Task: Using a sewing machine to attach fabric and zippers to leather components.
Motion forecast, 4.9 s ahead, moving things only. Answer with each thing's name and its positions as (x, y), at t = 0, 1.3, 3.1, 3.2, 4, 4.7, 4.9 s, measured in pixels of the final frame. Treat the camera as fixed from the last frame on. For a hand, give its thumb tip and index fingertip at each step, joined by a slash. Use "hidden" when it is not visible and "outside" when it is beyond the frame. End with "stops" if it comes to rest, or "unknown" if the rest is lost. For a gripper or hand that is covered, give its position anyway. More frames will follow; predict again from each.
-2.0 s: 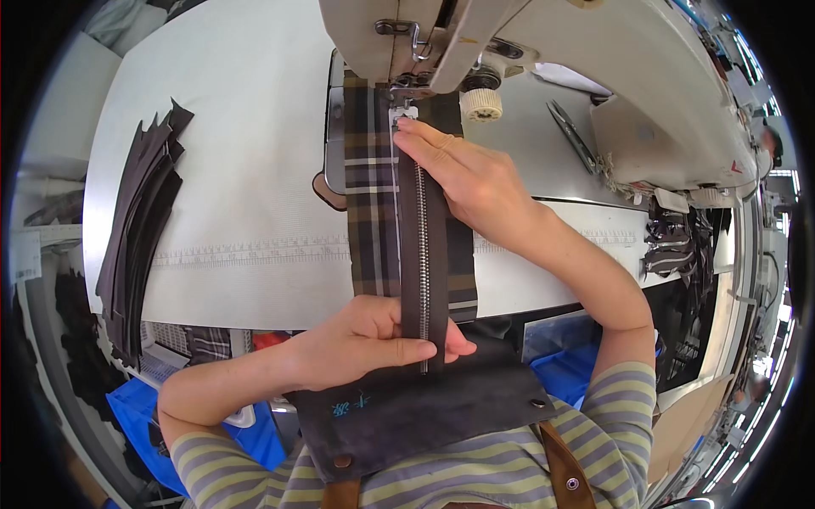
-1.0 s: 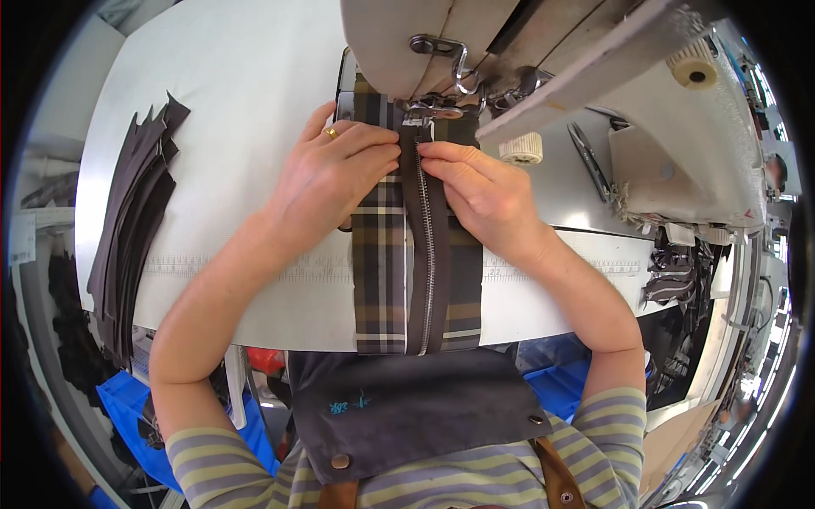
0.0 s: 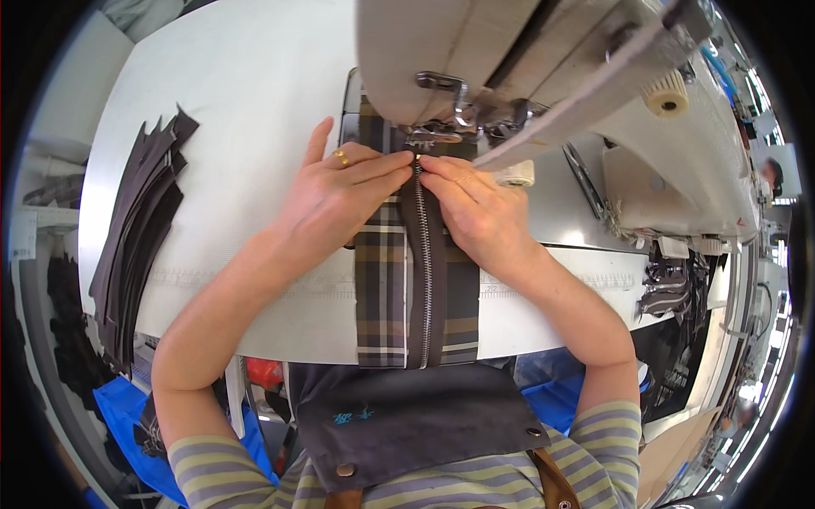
plaid fabric panel: (385, 235) (395, 225) (457, 282) (457, 279) (460, 279) (459, 270) (459, 269)
dark brown leather strip: hidden (138, 319) (374, 265) (374, 261) (377, 259) (383, 258) (383, 257)
left hand: (382, 189)/(404, 171) (111, 277)/(135, 260) (368, 196)/(406, 168) (369, 195)/(407, 168) (374, 196)/(407, 172) stops
right hand: (441, 199)/(429, 178) (454, 191)/(438, 173) (428, 205)/(430, 179) stops

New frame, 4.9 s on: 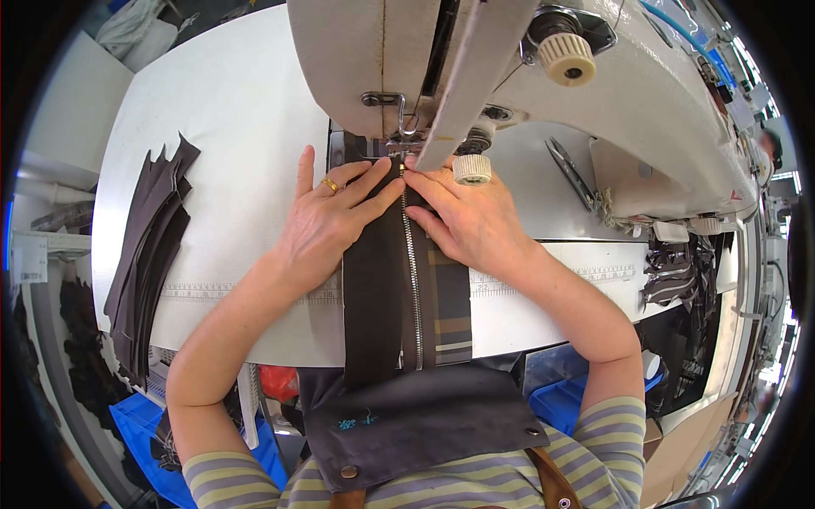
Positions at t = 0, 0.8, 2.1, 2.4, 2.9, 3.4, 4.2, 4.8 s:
brown zipper with metal teeth: (413, 261) (410, 260) (413, 257) (414, 256) (414, 257) (418, 257) (411, 262) (421, 279)
plaid fabric panel: (448, 270) (441, 241) (445, 239) (445, 240) (446, 241) (449, 241) (441, 219) (449, 243)
dark brown leather strip: (374, 265) (370, 263) (372, 263) (373, 263) (375, 266) (381, 263) (378, 295) (379, 283)
left hand: (359, 213)/(396, 181) (347, 208)/(392, 172) (371, 214)/(396, 171) (371, 212)/(397, 171) (379, 214)/(397, 172) (376, 212)/(398, 174) (355, 277)/(393, 254) (374, 349)/(385, 324)
right hand: (413, 212)/(418, 185) (706, 192)/(727, 161) (460, 149)/(469, 147) (456, 181)/(420, 157) (453, 163)/(452, 158) (454, 165)/(469, 169) (448, 286)/(426, 263) (434, 368)/(417, 359)

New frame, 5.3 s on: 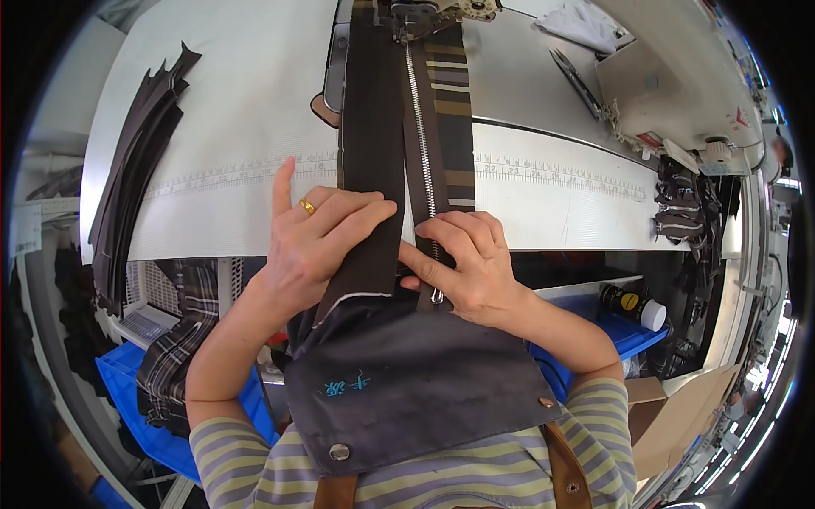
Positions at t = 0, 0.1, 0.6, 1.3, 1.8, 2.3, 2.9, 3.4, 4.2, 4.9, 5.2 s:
brown zipper with metal teeth: (424, 159) (423, 160) (423, 161) (417, 164) (414, 165) (409, 170) (410, 153) (409, 147) (409, 147) (411, 101) (408, 78)
plaid fabric panel: (452, 121) (451, 123) (451, 124) (453, 137) (450, 138) (448, 142) (446, 126) (446, 121) (446, 124) (448, 94) (446, 92)
dark brown leather strip: (374, 155) (371, 157) (371, 158) (372, 162) (371, 163) (371, 166) (373, 163) (374, 156) (373, 156) (379, 147) (381, 139)
left hand: (371, 237)/(383, 202) (367, 242)/(380, 210) (362, 250)/(380, 219) (352, 259)/(378, 218) (350, 256)/(377, 218) (357, 255)/(381, 222) (346, 257)/(377, 228) (395, 93)/(408, 71) (386, 113)/(400, 74) (388, 128)/(396, 70) (388, 121)/(393, 67)
right hand: (405, 279)/(397, 243) (407, 276)/(397, 243) (420, 272)/(402, 242) (434, 287)/(418, 278) (428, 291)/(413, 281) (410, 291)/(406, 280) (423, 256)/(402, 214) (424, 276)/(399, 245) (430, 270)/(403, 243) (422, 243)/(407, 196) (425, 200)/(407, 156)

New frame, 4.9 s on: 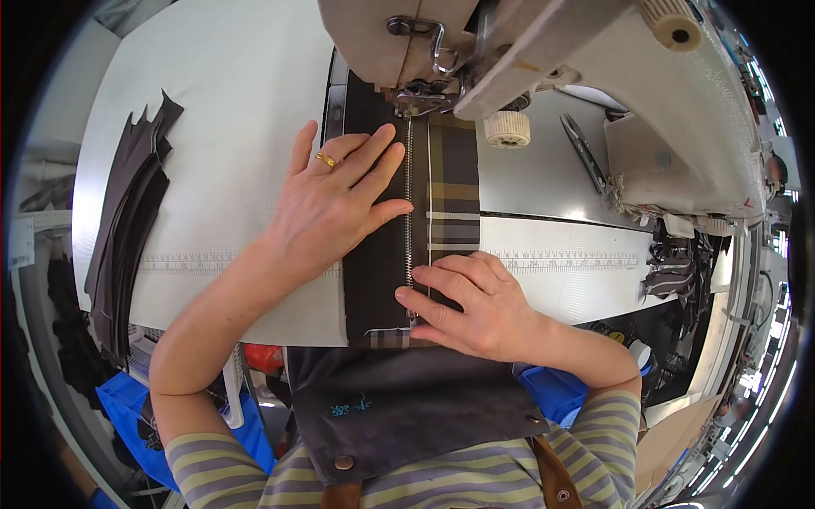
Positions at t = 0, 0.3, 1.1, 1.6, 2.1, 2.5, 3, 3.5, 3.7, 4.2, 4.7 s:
brown zipper with metal teeth: (413, 185) (411, 157) (411, 130) stops
plaid fabric panel: (452, 178) (450, 176) (409, 239) (403, 219) (403, 217) (406, 209) (406, 209) (404, 208) (401, 207) (387, 205) (373, 170)
dark brown leather strip: (379, 235) (381, 227) (371, 107) (368, 99) (370, 96) (369, 90) (368, 90) (367, 90) (365, 87) (359, 81) hidden
left hand: (388, 208)/(398, 146) (388, 201)/(394, 143) (379, 180)/(400, 140) (377, 155)/(396, 139) (377, 150)/(399, 133) (382, 142)/(397, 128) (386, 143)/(396, 127) (382, 142)/(396, 127) (377, 143)/(389, 131) (382, 127)/(380, 116) (378, 124)/(384, 120)
right hand: (420, 329)/(407, 292) (424, 289)/(408, 251) (425, 187)/(409, 151) (433, 174)/(413, 150) (439, 166)/(416, 143) (453, 106)/(446, 129) (439, 113)/(436, 130) (445, 111)/(439, 124) (429, 151)/(426, 137) (413, 220)/(405, 185) (373, 246)/(364, 222)

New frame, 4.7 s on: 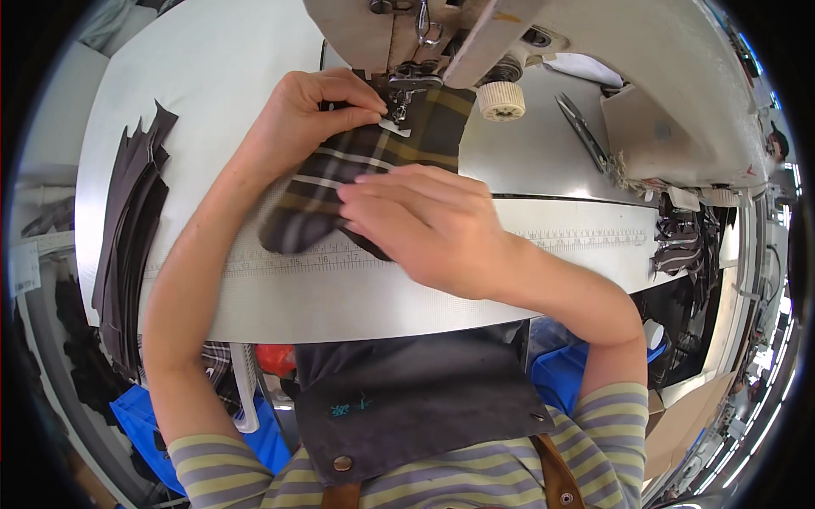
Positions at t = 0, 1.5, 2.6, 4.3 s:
plaid fabric panel: (369, 159) (366, 211) (395, 183) (395, 172)
left hand: (371, 113)/(377, 110) (371, 122)/(379, 114) (370, 121)/(382, 112) (348, 116)/(374, 105)
right hand: (374, 235)/(363, 210) (362, 251)/(343, 175) (438, 141)/(406, 116) unknown

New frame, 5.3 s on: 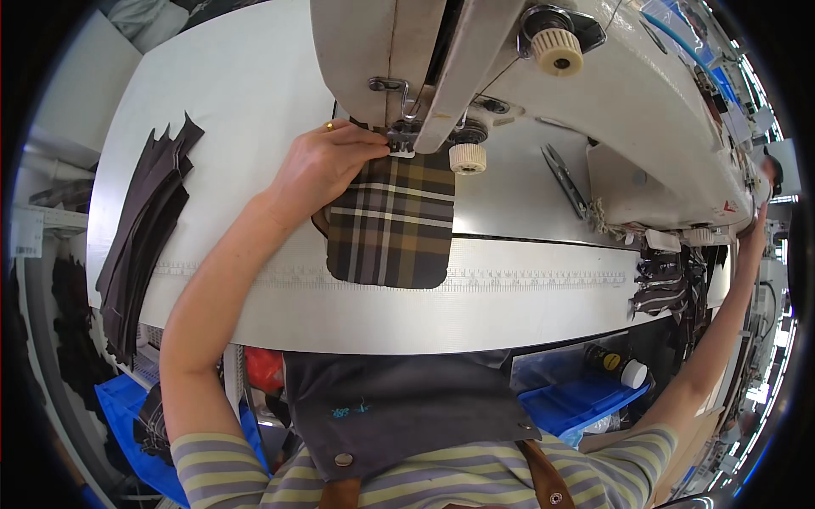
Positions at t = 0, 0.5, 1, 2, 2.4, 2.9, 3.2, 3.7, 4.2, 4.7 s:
brown zipper with metal teeth: hidden hidden hidden (345, 283) (389, 284) (406, 282) (409, 253) (408, 255) stops
plaid fabric panel: (392, 210) (391, 211) (384, 206) (317, 253) (352, 248) (368, 251) (369, 226) (369, 246) (367, 252) (367, 258)
dark brown leather strip: hidden hidden (356, 131) (379, 300) (420, 290) (437, 295) (438, 269) stops
left hand: (360, 156)/(381, 149) (360, 156)/(381, 149) (344, 41)/(340, 30) (319, 414)/(349, 379) (404, 355)/(432, 338) (365, 190)/(386, 161) (372, 154)/(382, 132) (380, 198)/(387, 168) (380, 199)/(388, 170) (380, 204)/(378, 188)
right hand: (760, 212)/(748, 207) (740, 249)/(737, 240) (516, 224)/(522, 192) (408, 217)/(397, 185) (405, 246)/(389, 233) (421, 243)/(409, 232) (429, 198)/(418, 184) (432, 201)/(416, 184) (423, 202)/(416, 181) (404, 215)/(402, 183)

